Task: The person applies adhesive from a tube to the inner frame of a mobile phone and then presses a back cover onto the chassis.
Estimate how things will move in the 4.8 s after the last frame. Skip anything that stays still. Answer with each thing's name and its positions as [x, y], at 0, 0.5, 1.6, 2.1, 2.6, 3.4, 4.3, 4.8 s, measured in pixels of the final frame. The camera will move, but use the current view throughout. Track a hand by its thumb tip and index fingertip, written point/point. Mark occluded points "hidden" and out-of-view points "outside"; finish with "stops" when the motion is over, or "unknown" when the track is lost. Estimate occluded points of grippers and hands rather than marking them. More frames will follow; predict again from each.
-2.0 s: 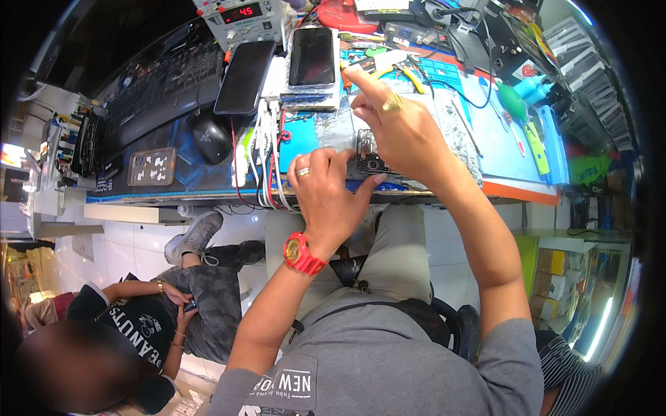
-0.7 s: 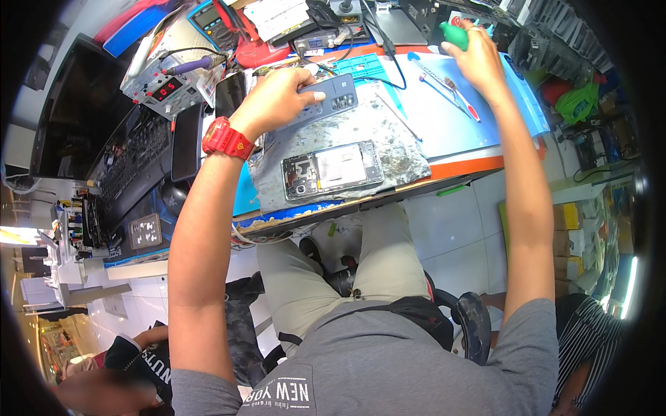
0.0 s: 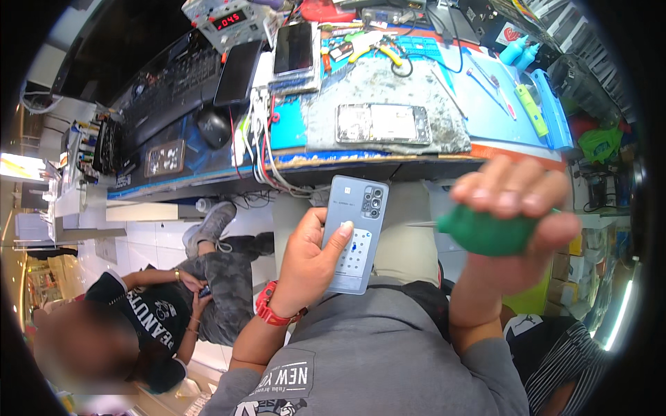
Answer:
light blue phone back cover: [354, 234] [340, 252] [320, 245] [322, 240] [347, 229] [412, 229] [374, 118] [374, 119]
green rubber air blower: [487, 229] [387, 237] [343, 105] [504, 78] [491, 63] stops
left hand: [347, 225]/[346, 218] [337, 247]/[333, 242] [316, 240]/[315, 235] [317, 236]/[318, 238] [337, 226]/[343, 225] [405, 219]/[420, 217] [324, 143]/[337, 129] [326, 141]/[340, 132]
right hand: [565, 234]/[531, 205] [401, 192]/[408, 216] [320, 50]/[329, 69] [500, 28]/[503, 51] [492, 63]/[496, 60] [426, 235]/[419, 202] [381, 143]/[369, 118] [379, 144]/[368, 118]

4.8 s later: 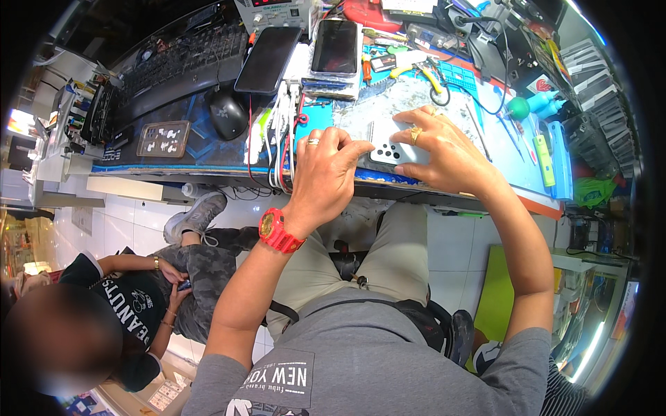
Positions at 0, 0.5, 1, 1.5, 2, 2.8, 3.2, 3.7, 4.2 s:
light blue phone back cover: [406, 144] [405, 143] [404, 143] [403, 143] [409, 147] [374, 268] [374, 276] [376, 286] [381, 266]
phone chassis: [401, 150] [401, 150] [401, 150] [401, 150] [407, 154] [371, 266] [372, 271] [379, 271] [385, 257]
left hand: [353, 156]/[369, 149] [353, 157]/[370, 150] [354, 157]/[369, 150] [354, 157]/[369, 151] [360, 176]/[362, 160] [370, 264]/[372, 244] [371, 275]/[371, 258] [371, 289]/[371, 275] [355, 288]/[352, 275]
right hand: [406, 169]/[400, 141] [405, 170]/[398, 142] [403, 168]/[398, 142] [402, 169]/[398, 141] [414, 178]/[413, 127] [391, 261]/[401, 236] [405, 247]/[405, 221] [388, 277]/[385, 269] [412, 252]/[421, 225]

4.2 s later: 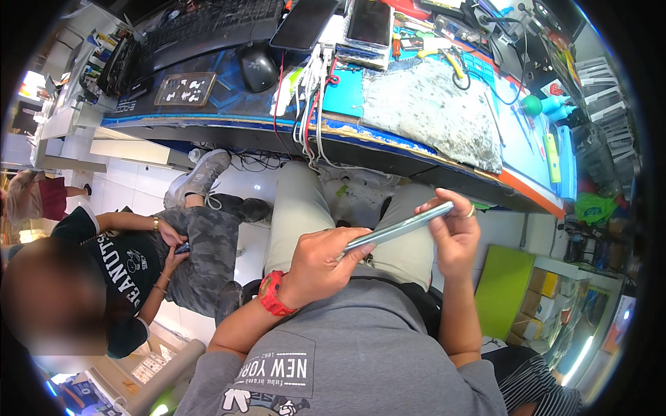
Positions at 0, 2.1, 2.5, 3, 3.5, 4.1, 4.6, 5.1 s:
light blue phone back cover: [398, 229] [375, 251] [369, 252] [376, 240] [381, 240] [385, 238] [369, 221] [370, 214]
phone chassis: [398, 226] [375, 248] [369, 249] [376, 233] [381, 236] [385, 235] [369, 219] [369, 214]
left hand: [370, 249]/[369, 234] [373, 258]/[374, 241] [374, 256]/[374, 239] [372, 242]/[369, 229] [378, 243]/[379, 229] [363, 245]/[365, 231] [349, 216]/[335, 193] [372, 230]/[372, 214]
right hand: [429, 218]/[438, 193] [391, 249]/[399, 238] [380, 250]/[384, 241] [383, 234]/[386, 225] [391, 241]/[389, 230] [397, 240]/[404, 230] [404, 231]/[411, 223] [388, 228]/[389, 233]

